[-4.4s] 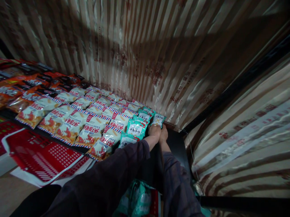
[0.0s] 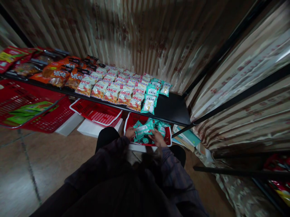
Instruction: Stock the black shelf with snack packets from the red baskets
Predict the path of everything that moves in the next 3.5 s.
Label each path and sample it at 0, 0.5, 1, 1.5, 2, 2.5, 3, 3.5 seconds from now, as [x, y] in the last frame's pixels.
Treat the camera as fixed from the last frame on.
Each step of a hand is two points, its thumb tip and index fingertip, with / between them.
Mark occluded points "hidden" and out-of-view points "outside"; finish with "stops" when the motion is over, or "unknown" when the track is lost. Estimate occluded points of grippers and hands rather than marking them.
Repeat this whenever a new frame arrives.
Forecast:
teal and white snack packet: [144, 130] [147, 130] [148, 133] [148, 128] [145, 123] [144, 128] stops
left hand: [137, 127]/[137, 127] [141, 132]/[136, 132] [144, 143]/[140, 137] [143, 138]/[141, 134] [143, 132]/[139, 127] [143, 118]/[143, 115] [144, 116]/[141, 115] [145, 115]/[141, 115]
right hand: [150, 130]/[152, 128] [154, 125]/[155, 125] [154, 123]/[154, 123] [156, 122]/[155, 120] [148, 132]/[149, 130] [146, 135]/[147, 131] [154, 134]/[156, 138] [156, 135]/[159, 139]

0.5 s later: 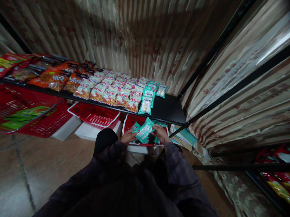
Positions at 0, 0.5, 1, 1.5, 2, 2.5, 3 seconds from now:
teal and white snack packet: [145, 131] [146, 133] [146, 129] [142, 124] [142, 128] stops
left hand: [139, 133]/[135, 133] [142, 143]/[139, 138] [141, 139]/[139, 134] [141, 133]/[137, 128] [140, 119]/[141, 116] [142, 117]/[138, 116] [142, 116]/[138, 116]
right hand: [152, 125]/[152, 125] [152, 124]/[152, 124] [153, 123]/[152, 121] [146, 132]/[147, 130] [144, 135]/[145, 131] [151, 134]/[153, 137] [154, 135]/[156, 139]

